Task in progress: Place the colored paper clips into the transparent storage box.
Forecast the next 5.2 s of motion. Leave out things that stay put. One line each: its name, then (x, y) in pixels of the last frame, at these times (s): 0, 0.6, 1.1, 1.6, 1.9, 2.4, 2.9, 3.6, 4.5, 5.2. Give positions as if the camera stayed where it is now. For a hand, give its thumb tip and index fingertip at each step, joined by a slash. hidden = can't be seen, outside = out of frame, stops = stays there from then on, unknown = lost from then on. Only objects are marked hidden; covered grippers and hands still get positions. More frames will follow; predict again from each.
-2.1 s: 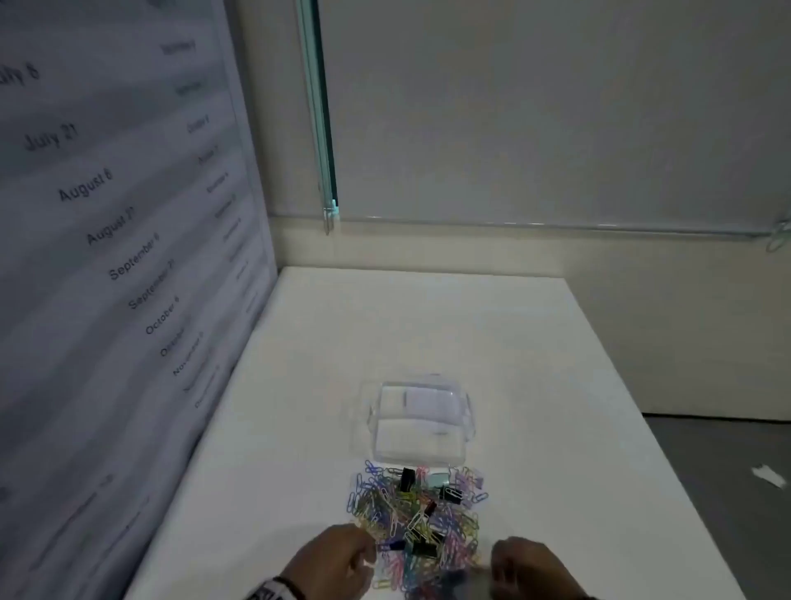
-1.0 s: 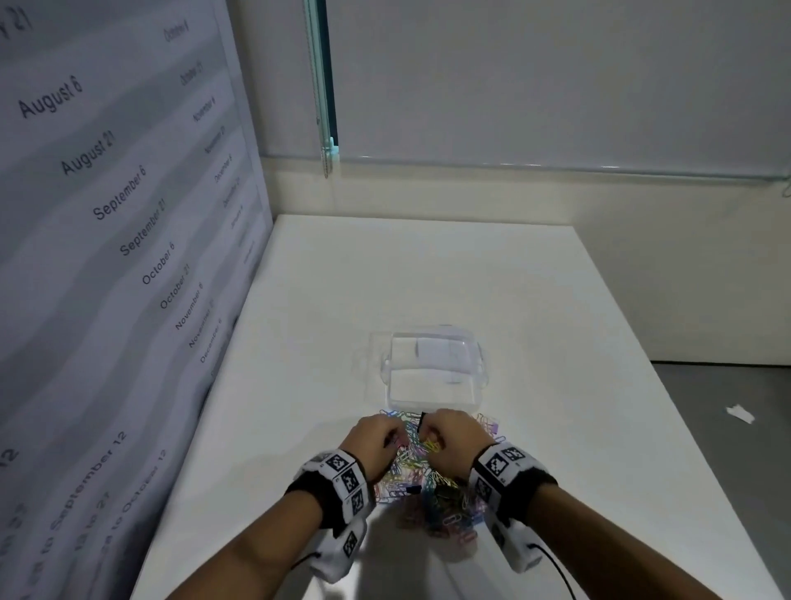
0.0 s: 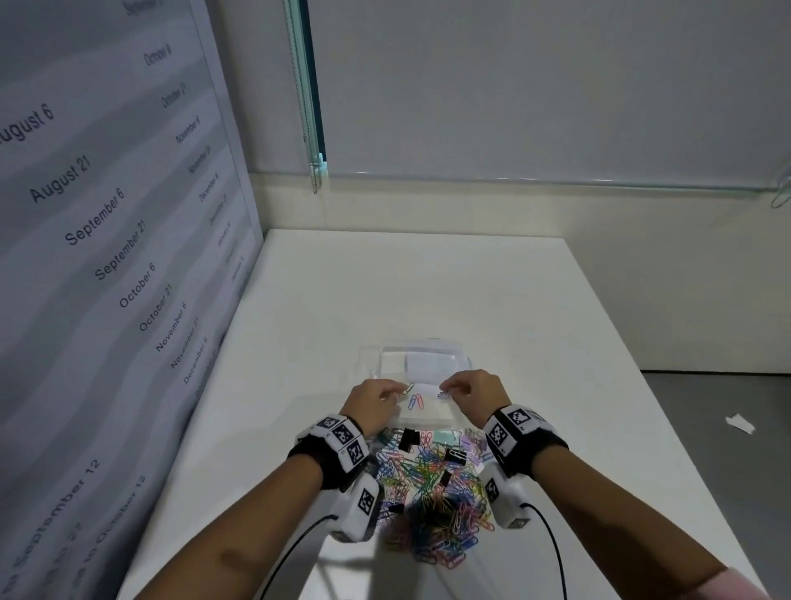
pile of colored paper clips: (430, 492) (411, 494) (426, 507) (426, 507) (426, 507) (426, 507) (426, 507) (426, 507) (426, 507) (449, 514)
left hand: (391, 392)/(403, 387) (393, 527)/(390, 453) (391, 474)/(394, 462) (386, 430)/(399, 431) (395, 394)/(407, 395) (395, 390)/(406, 393) (395, 447)/(400, 432) (388, 484)/(391, 476) (397, 389)/(412, 391) (432, 494)/(439, 473)
right hand: (457, 388)/(442, 390) (419, 487)/(410, 457) (428, 470)/(419, 469) (418, 485)/(416, 463) (434, 469)/(425, 473) (445, 399)/(433, 394) (432, 459)/(424, 451) (436, 476)/(425, 476) (459, 401)/(446, 403) (473, 538)/(469, 473)

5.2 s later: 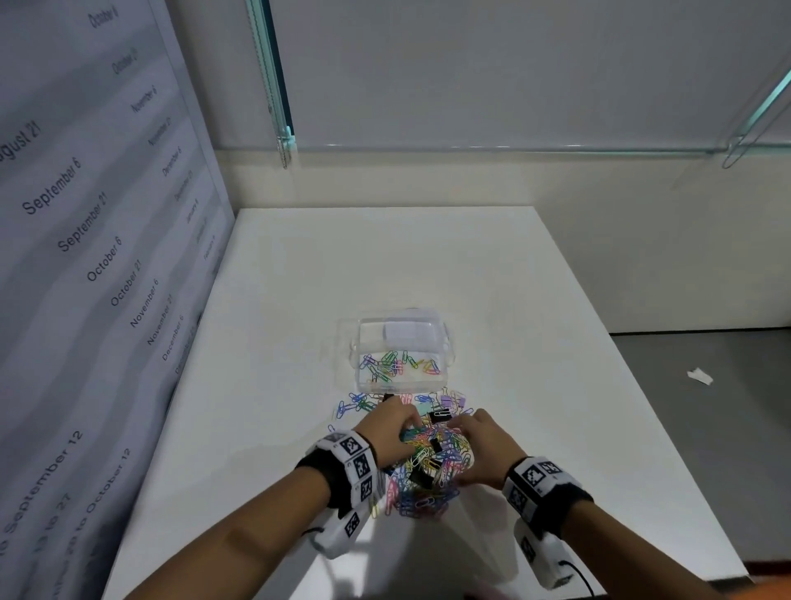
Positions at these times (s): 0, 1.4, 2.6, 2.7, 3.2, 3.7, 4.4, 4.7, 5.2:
pile of colored paper clips: (426, 455) (409, 458) stops
left hand: (413, 446)/(419, 427) (373, 368)/(390, 357) (381, 443)/(381, 439) (372, 433)/(379, 433) (372, 379)/(388, 375) (373, 363)/(388, 356) (405, 481)/(404, 426) (395, 461)/(395, 439) (380, 437)/(385, 435)
right hand: (453, 482)/(448, 426) (433, 348)/(417, 348) (421, 441)/(414, 442) (425, 433)/(416, 437) (430, 361)/(419, 363) (448, 390)/(433, 396) (439, 482)/(431, 440) (441, 461)/(440, 446) (458, 414)/(445, 418)

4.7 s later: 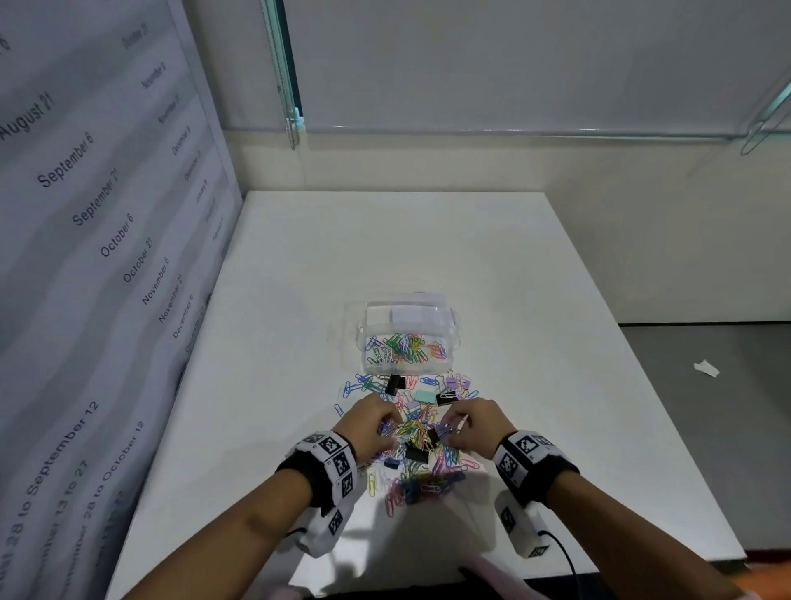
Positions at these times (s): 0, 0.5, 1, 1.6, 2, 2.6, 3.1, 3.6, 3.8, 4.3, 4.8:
pile of colored paper clips: (419, 439) (418, 440) (418, 440) (412, 435) (403, 435) (418, 445) stops
left hand: (400, 441)/(400, 419) (386, 417)/(391, 415) (380, 357)/(384, 351) (374, 354)/(389, 346) (391, 455)/(390, 415) (379, 421)/(381, 420) (380, 359)/(387, 356) (383, 356)/(397, 348) (396, 394)/(410, 388) (405, 424)/(407, 416) (389, 382)/(396, 378)
right hand: (446, 441)/(445, 427) (463, 396)/(450, 399) (430, 341)/(418, 343) (411, 441)/(405, 412) (417, 429)/(411, 424) (439, 365)/(429, 363) (447, 355)/(430, 357) (460, 444)/(448, 412) (451, 455)/(435, 416) (439, 438)/(437, 426) (453, 386)/(445, 389)

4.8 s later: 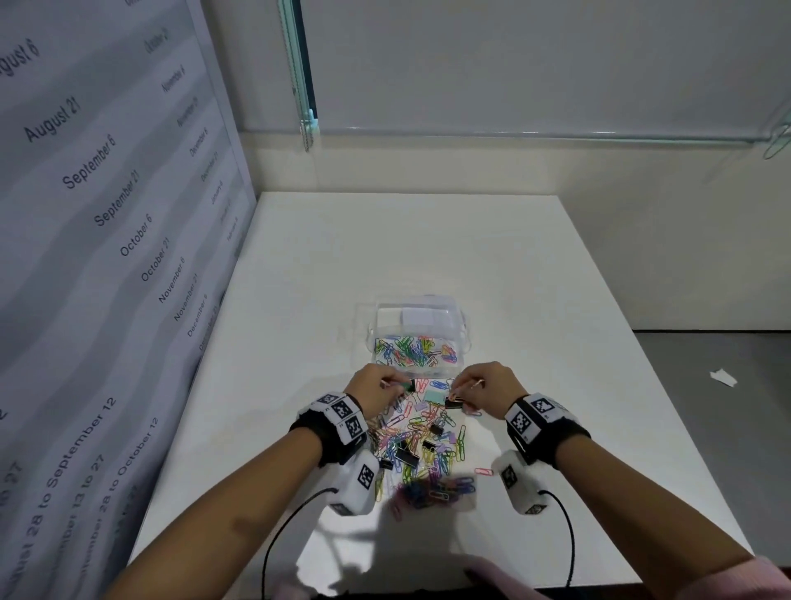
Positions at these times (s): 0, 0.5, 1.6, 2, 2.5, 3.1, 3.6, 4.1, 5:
large black binder clip: (407, 456) (407, 456) (415, 443) (391, 406) stops
small black binder clip: (436, 429) (436, 429) (463, 418) (489, 415) hidden hidden hidden hidden (491, 414)
small black binder clip: hidden hidden hidden (411, 450) (411, 450) (409, 445) (407, 442) (402, 415) (361, 413)
left hand: (399, 385)/(406, 381) (385, 337)/(395, 340) (419, 446)/(413, 438) (384, 391)/(391, 387) (407, 437)/(405, 428) (411, 440)/(412, 435) (406, 448)/(412, 438) (414, 420)/(415, 411) (386, 467)/(397, 450)
right hand: (463, 391)/(455, 394) (456, 354)/(439, 350) (447, 422)/(445, 422) (488, 422)/(477, 417) (446, 451)/(448, 442) (478, 445)/(465, 435) (452, 453)/(447, 450) (493, 422)/(485, 421) (446, 455)/(439, 449)

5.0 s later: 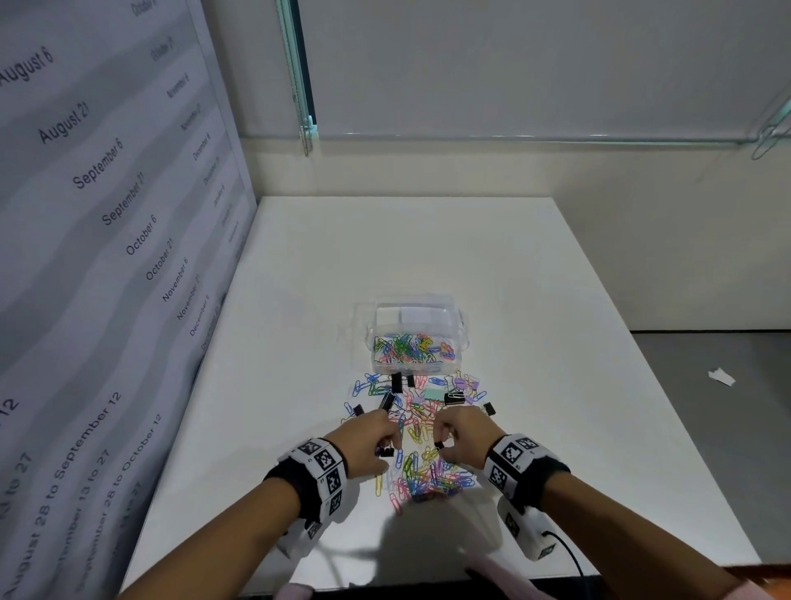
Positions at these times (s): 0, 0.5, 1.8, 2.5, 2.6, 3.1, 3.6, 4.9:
small black binder clip: (440, 444) (478, 426) hidden hidden hidden hidden (495, 422) (495, 422)
small black binder clip: (384, 452) (389, 439) (358, 421) stops
left hand: (386, 462)/(397, 445) (406, 453)/(402, 440) (430, 481)/(424, 421) (414, 399)/(421, 402) (412, 376)/(418, 376) (399, 342)/(410, 342) (404, 507)/(412, 431) (388, 384)/(400, 389)
right hand: (445, 449)/(438, 443) (488, 422)/(475, 424) (449, 435)/(440, 429) (449, 357)/(441, 353) (450, 342)/(442, 339) (462, 379)/(447, 386) (434, 477)/(427, 417) (451, 457)/(443, 455)

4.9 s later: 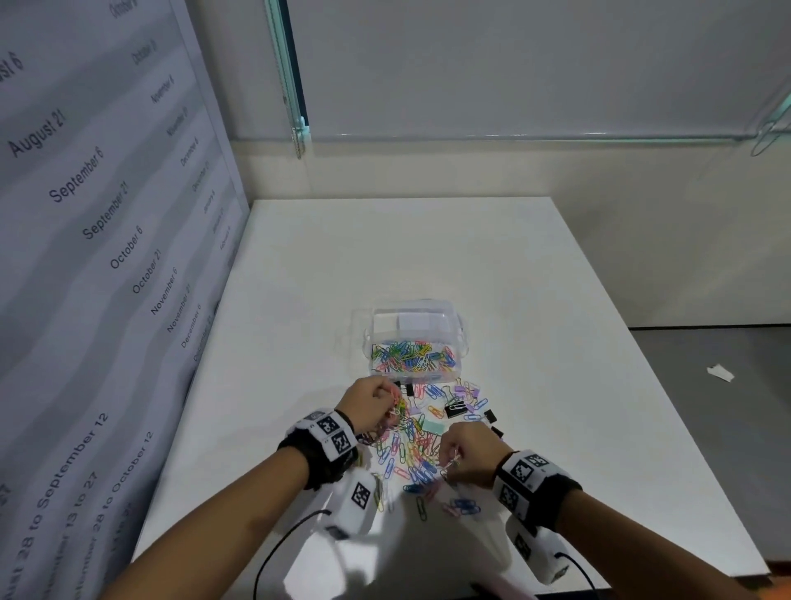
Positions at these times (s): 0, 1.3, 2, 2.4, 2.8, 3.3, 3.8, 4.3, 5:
mint green binder clip: (434, 427) (434, 427) (434, 427) (434, 427) (434, 427) (434, 427) (430, 432) (400, 407) (364, 392)
black binder clip with silver handles: (456, 408) (456, 408) (456, 408) (456, 408) (456, 408) (456, 408) (451, 409) (431, 406) hidden
left hand: (387, 394)/(399, 400) (409, 496)/(414, 436) (410, 443)/(411, 444) (402, 393)/(406, 396) (387, 352)/(398, 348) (408, 394)/(422, 395) (429, 443)/(429, 423) (407, 414)/(401, 407) (414, 421)/(419, 410)
right hand: (452, 469)/(444, 467) (450, 499)/(443, 442) (455, 446)/(443, 450) (436, 478)/(434, 453) (453, 454)/(443, 453) (443, 354)/(441, 350) (450, 390)/(436, 390) (442, 409)/(421, 405) (463, 425)/(450, 421)

